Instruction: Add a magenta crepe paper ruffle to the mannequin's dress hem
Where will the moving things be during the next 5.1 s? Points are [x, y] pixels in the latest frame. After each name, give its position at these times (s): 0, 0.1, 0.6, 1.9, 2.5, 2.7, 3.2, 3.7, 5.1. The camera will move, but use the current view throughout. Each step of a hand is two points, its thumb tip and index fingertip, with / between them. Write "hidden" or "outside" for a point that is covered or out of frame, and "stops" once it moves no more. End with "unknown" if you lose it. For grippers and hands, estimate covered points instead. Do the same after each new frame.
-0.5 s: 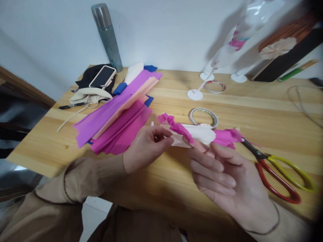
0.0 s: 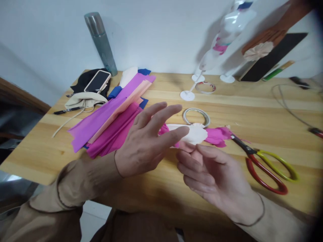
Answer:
magenta crepe paper ruffle: [172, 137] [167, 132] [171, 134] [168, 135] [170, 136] [171, 136] [175, 123] [177, 118] [187, 121]
small mannequin in pale pink and magenta paper dress: [192, 134] [192, 134] [192, 134] [192, 134] [192, 134] [192, 134] [187, 137] [186, 140] [186, 140]
left hand: [165, 138]/[183, 133] [166, 140]/[181, 141] [169, 145]/[187, 148] [174, 134]/[180, 140] [174, 134]/[183, 135] [176, 136]/[197, 122] [161, 130]/[163, 136] [179, 134]/[183, 136] [182, 125]/[185, 128]
right hand: [196, 145]/[192, 153] [196, 146]/[191, 153] [197, 147]/[196, 158] [180, 138]/[175, 125] [179, 140]/[188, 145] [180, 142]/[183, 145] [183, 130]/[183, 133] [189, 124]/[193, 132] [193, 133]/[190, 128]

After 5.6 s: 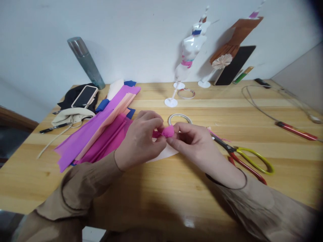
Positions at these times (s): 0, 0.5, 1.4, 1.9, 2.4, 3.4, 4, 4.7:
magenta crepe paper ruffle: [164, 132] [161, 125] [164, 130] [166, 130] [165, 130] [159, 133] stops
left hand: [159, 135]/[163, 137] [151, 135]/[156, 137] [157, 136]/[161, 137] [157, 135]/[159, 138] [157, 138]/[157, 143] [155, 148]/[156, 148] [155, 147]/[157, 151] [145, 153]/[156, 157]
right hand: [163, 140]/[169, 140] [170, 129]/[173, 134] [168, 133]/[168, 137] [168, 133]/[167, 136] [167, 133]/[167, 137] [164, 135]/[165, 139] [163, 136]/[159, 136] [163, 134]/[163, 137]

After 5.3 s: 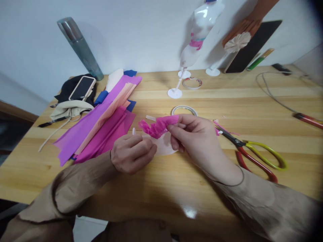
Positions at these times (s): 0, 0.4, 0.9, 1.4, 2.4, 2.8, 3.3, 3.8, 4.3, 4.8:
magenta crepe paper ruffle: [158, 126] [158, 125] [158, 125] [158, 124] [158, 118] [157, 120] [159, 118] [160, 119] [157, 123] [160, 121]
left hand: [142, 152]/[154, 152] [145, 148]/[156, 149] [142, 139]/[153, 140] [144, 146]/[152, 147] [136, 144]/[154, 142] [139, 135]/[153, 132] [136, 140]/[151, 140] [146, 142]/[153, 140] [145, 134]/[145, 131] [154, 134]/[153, 139]
right hand: [165, 126]/[163, 127] [166, 124]/[164, 127] [164, 127]/[161, 128] [165, 122]/[161, 123] [164, 117]/[162, 119] [161, 119]/[158, 120] [167, 114]/[163, 115] [167, 119]/[164, 121] [165, 125]/[162, 124] [167, 124]/[162, 123]

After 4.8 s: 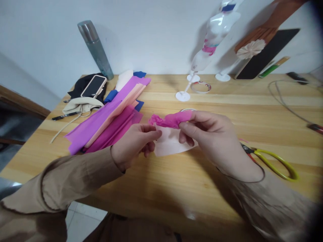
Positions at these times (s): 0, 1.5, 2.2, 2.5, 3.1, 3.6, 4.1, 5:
magenta crepe paper ruffle: [170, 120] [174, 119] [170, 116] [170, 118] [171, 130] [167, 140] [172, 117] [177, 120]
small mannequin in pale pink and magenta paper dress: [174, 141] [176, 140] [180, 140] [181, 140] [175, 143] [184, 132] [178, 141] [179, 139]
left hand: [163, 133]/[161, 138] [166, 132]/[164, 136] [167, 134]/[164, 137] [168, 134]/[164, 137] [170, 132]/[167, 136] [178, 143]/[170, 141] [170, 145]/[166, 141] [174, 133]/[166, 138]
right hand: [177, 123]/[172, 123] [182, 118]/[178, 124] [173, 111]/[171, 114] [174, 116]/[174, 122] [182, 133]/[177, 140] [185, 148]/[172, 146] [179, 113]/[174, 116] [187, 122]/[184, 128]

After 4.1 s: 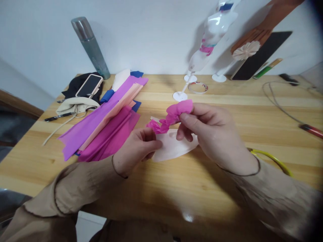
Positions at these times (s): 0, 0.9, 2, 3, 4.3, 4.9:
magenta crepe paper ruffle: [170, 118] [175, 122] [178, 123] [169, 145] [167, 145] [170, 139]
small mannequin in pale pink and magenta paper dress: [176, 143] [177, 141] [179, 140] [184, 135] [184, 136] [182, 141]
left hand: [167, 147]/[164, 143] [172, 135]/[163, 140] [171, 136]/[163, 140] [168, 141]/[163, 144] [166, 134]/[163, 147] [161, 128]/[167, 146]
right hand: [177, 114]/[171, 118] [185, 124]/[182, 130] [191, 125]/[190, 130] [190, 157]/[176, 154] [183, 156]/[174, 156] [185, 146]/[182, 151]

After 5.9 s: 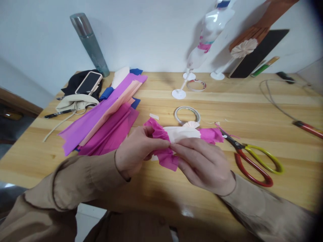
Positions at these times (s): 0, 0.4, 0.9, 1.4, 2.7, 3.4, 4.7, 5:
magenta crepe paper ruffle: [163, 144] [161, 144] [161, 140] [167, 132] [161, 136] [156, 140] stops
small mannequin in pale pink and magenta paper dress: [181, 134] [180, 134] [179, 135] [174, 139] [179, 133] stops
left hand: [176, 145]/[164, 143] [171, 145]/[163, 141] [172, 142]/[161, 139] [147, 131]/[148, 135] [167, 150]/[166, 149] [172, 147]/[166, 150] [172, 147]/[164, 154] [171, 150]/[161, 155]
right hand: [176, 155]/[169, 147] [171, 158]/[167, 142] [174, 157]/[171, 156] [179, 140]/[187, 146] [176, 146]/[176, 152] [169, 156]/[164, 156] [169, 155]/[164, 155] [171, 154]/[166, 153]

